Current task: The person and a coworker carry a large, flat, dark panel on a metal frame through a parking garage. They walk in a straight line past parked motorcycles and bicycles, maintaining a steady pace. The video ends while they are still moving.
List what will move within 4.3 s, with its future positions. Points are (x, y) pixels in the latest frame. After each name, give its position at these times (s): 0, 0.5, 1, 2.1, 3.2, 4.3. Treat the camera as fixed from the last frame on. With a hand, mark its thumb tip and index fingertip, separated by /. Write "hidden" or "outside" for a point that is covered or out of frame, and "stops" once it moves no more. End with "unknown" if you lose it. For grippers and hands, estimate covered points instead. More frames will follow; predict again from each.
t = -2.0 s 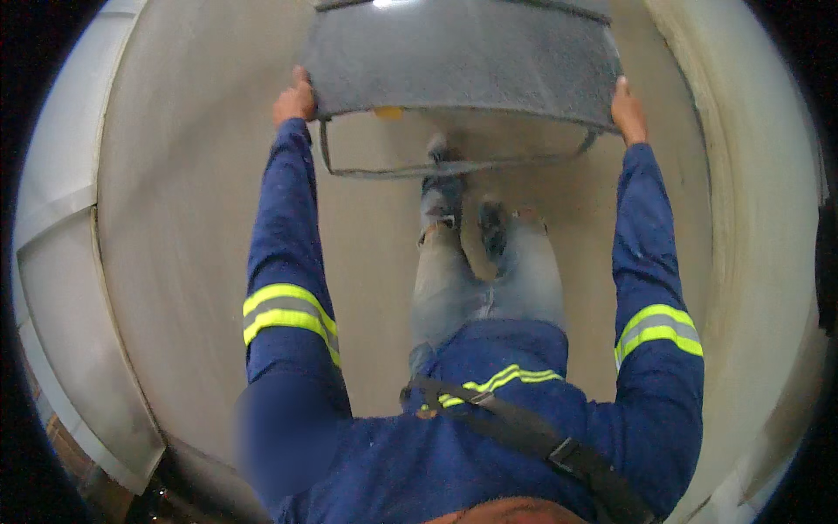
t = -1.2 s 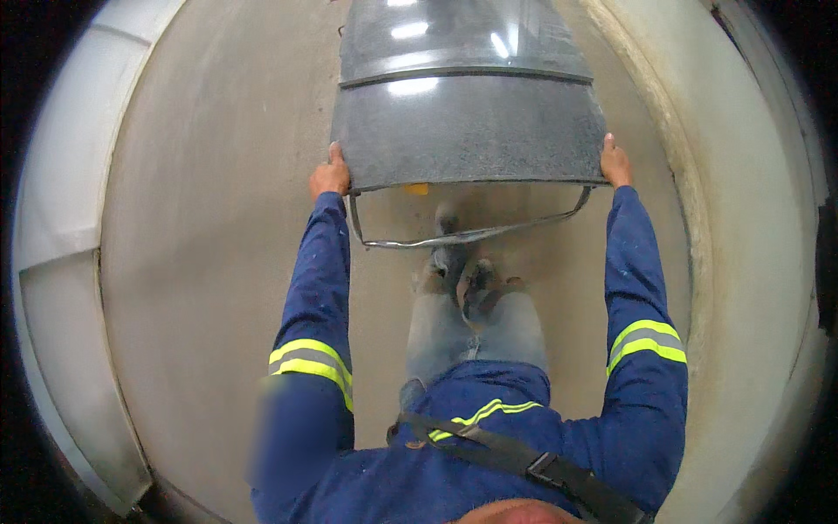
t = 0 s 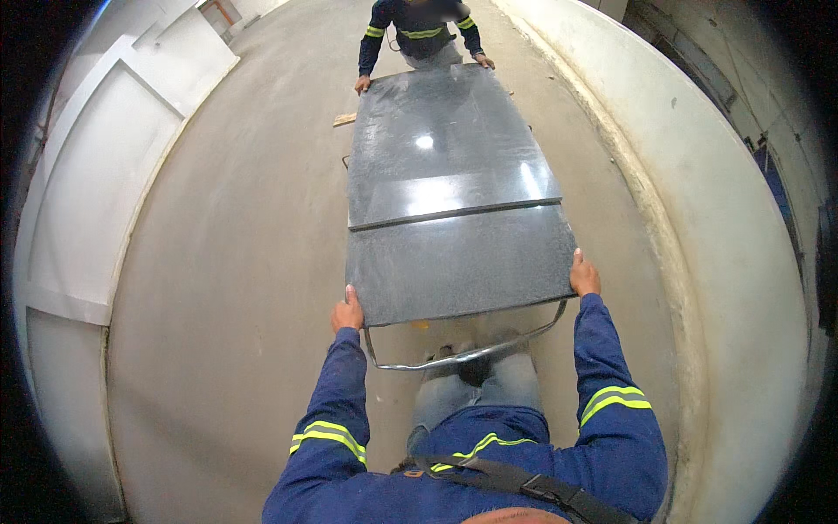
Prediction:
dark gray stone slabs: (452, 181) (449, 193) (455, 210) (458, 212) (435, 219) (454, 222)
metal cart with tubular handle: (458, 246) (451, 260) (456, 273) (458, 274) (441, 280) (463, 282)
left hand: (351, 287)/(347, 308) (334, 286)/(329, 305) (347, 302)/(343, 318) (346, 312)/(340, 329) (342, 323)/(336, 341) (366, 327)/(359, 345)
right hand: (578, 253)/(580, 267) (575, 278)/(575, 293) (575, 296)/(575, 304) (565, 286)/(562, 298) (548, 294)/(548, 301) (575, 296)/(575, 303)

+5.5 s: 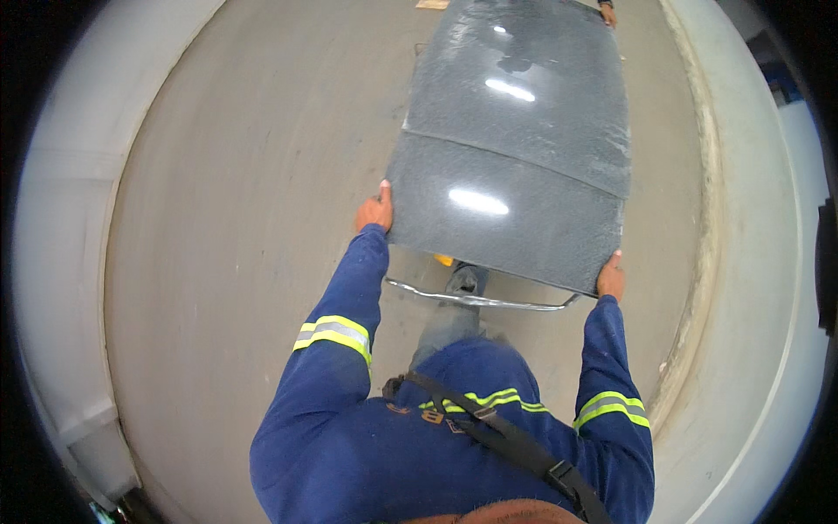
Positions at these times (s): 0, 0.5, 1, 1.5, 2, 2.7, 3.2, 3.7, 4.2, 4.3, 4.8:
dark gray stone slabs: (517, 131) (535, 145) (539, 161) (543, 177) (538, 175) (525, 179) (528, 201) (536, 192) (545, 182) (541, 181) (532, 190)
metal cart with tubular handle: (505, 194) (530, 214) (533, 228) (536, 246) (534, 248) (523, 253) (526, 268) (535, 255) (543, 250) (540, 250) (537, 260)
left hand: (388, 185)/(378, 203) (410, 223)/(401, 238) (414, 246)/(409, 260) (419, 262)/(417, 275) (418, 268)/(412, 283) (398, 273)/(390, 288) (417, 280)/(407, 301) (424, 272)/(409, 288) (421, 275)/(411, 296) (424, 276)/(413, 295) (433, 298)/(425, 314)
right hand: (617, 252)/(611, 272) (639, 261)/(634, 278) (645, 280)/(640, 294) (646, 290)/(642, 305) (649, 285)/(645, 303) (642, 283)/(635, 305) (646, 293)/(643, 312) (645, 281)/(641, 300) (650, 283)/(647, 301) (652, 273)/(646, 290) (647, 275)/(645, 289)

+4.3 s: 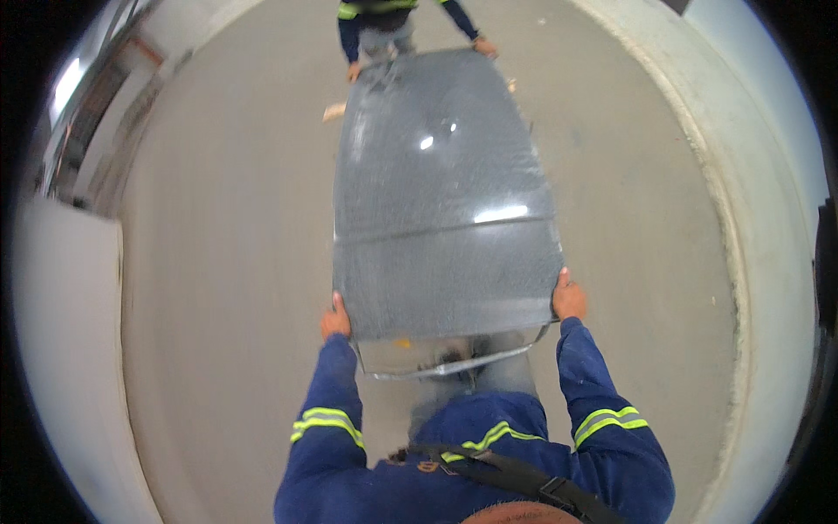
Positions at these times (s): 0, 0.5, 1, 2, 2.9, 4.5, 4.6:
dark gray stone slabs: (440, 196) (436, 208) (437, 205) (415, 214) (422, 213) (411, 206) (415, 205)
metal cart with tubular handle: (445, 262) (447, 273) (447, 270) (432, 277) (432, 277) (415, 270) (419, 268)
left hand: (338, 295)/(334, 316) (351, 317)/(349, 335) (341, 315)/(337, 334) (342, 317)/(341, 332) (336, 317)/(330, 335) (314, 312)/(310, 329) (313, 308)/(310, 325)
right hand: (567, 270)/(568, 290) (566, 275)/(569, 291) (564, 275)/(566, 293) (560, 271)/(567, 289) (552, 278)/(555, 295) (532, 290)/(534, 306) (531, 286)/(533, 302)

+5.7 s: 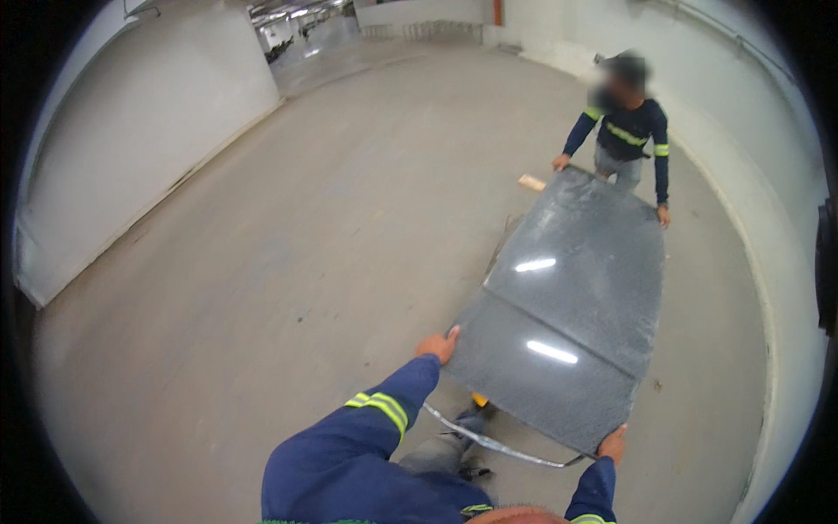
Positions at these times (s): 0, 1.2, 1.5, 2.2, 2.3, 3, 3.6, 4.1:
dark gray stone slabs: (574, 301) (570, 302) (573, 307) (572, 307) (570, 309) (566, 321) (567, 328) (563, 332)
metal cart with tubular handle: (547, 354) (543, 354) (546, 357) (546, 358) (543, 359) (536, 369) (537, 374) (534, 377)
left hand: (457, 329)/(440, 340) (457, 329)/(441, 337) (459, 335)/(440, 342) (453, 334)/(435, 341) (452, 335)/(434, 343) (445, 342)/(428, 347) (445, 352)/(426, 357) (436, 353)/(418, 358)
right hand: (623, 426)/(615, 442) (619, 427)/(612, 441) (623, 427)/(615, 441) (615, 424)/(605, 436) (615, 425)/(605, 436) (604, 434)/(596, 445) stops

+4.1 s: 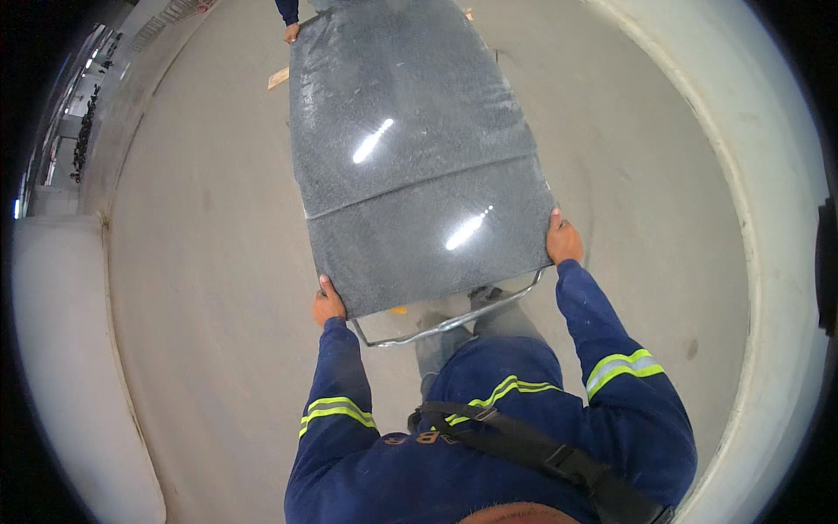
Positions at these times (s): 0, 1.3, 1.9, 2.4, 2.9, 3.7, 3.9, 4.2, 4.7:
dark gray stone slabs: (416, 151) (396, 200) (384, 169) (376, 167) (379, 181) (398, 182) (393, 183) (392, 190) (382, 179)
metal cart with tubular handle: (429, 215) (419, 251) (412, 237) (412, 235) (412, 250) (421, 248) (414, 252) (415, 259) (410, 250)
left hand: (324, 276)/(323, 293) (327, 323)/(329, 335) (318, 312)/(322, 327) (324, 311)/(330, 326) (327, 321)/(328, 335) (325, 325)/(324, 341) (320, 326)/(320, 340) stops
right hand: (557, 211)/(561, 227) (562, 226)/(571, 233) (561, 209)/(570, 224) (562, 204)/(572, 218) (561, 218)/(568, 232) (553, 245)/(559, 258) (551, 246)/(556, 260) (549, 245)/(554, 259) (555, 230)/(561, 244)

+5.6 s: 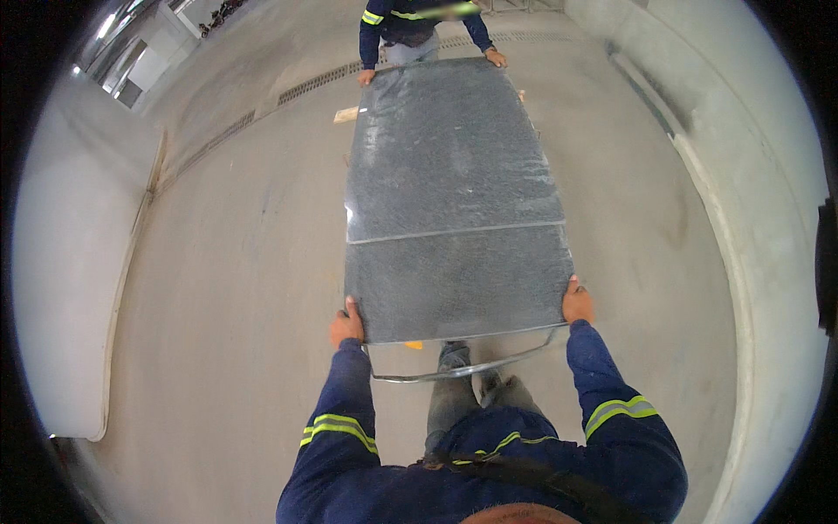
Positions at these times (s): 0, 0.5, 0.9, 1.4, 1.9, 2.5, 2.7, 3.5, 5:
dark gray stone slabs: (453, 199) (448, 200) (439, 202) (430, 213) (412, 206) (416, 221) (409, 233) (407, 245) (410, 170)
metal cart with tubular handle: (457, 265) (452, 264) (444, 269) (433, 280) (416, 273) (422, 295) (416, 305) (415, 306) (411, 213)
left hand: (351, 297)/(344, 313) (350, 299)/(343, 315) (332, 301)/(324, 316) (325, 309)/(320, 324) (303, 308)/(297, 322) (300, 335)/(296, 346) (301, 340)/(297, 351) (315, 323)/(311, 338) (344, 232)/(338, 244)
right hand: (575, 277)/(578, 291) (571, 273)/(571, 288) (559, 283)/(562, 293) (560, 281)/(564, 294) (544, 280)/(547, 294) (552, 299)/(551, 306) (551, 310)/(551, 318) (537, 294)/(540, 306) (498, 232)/(502, 239)

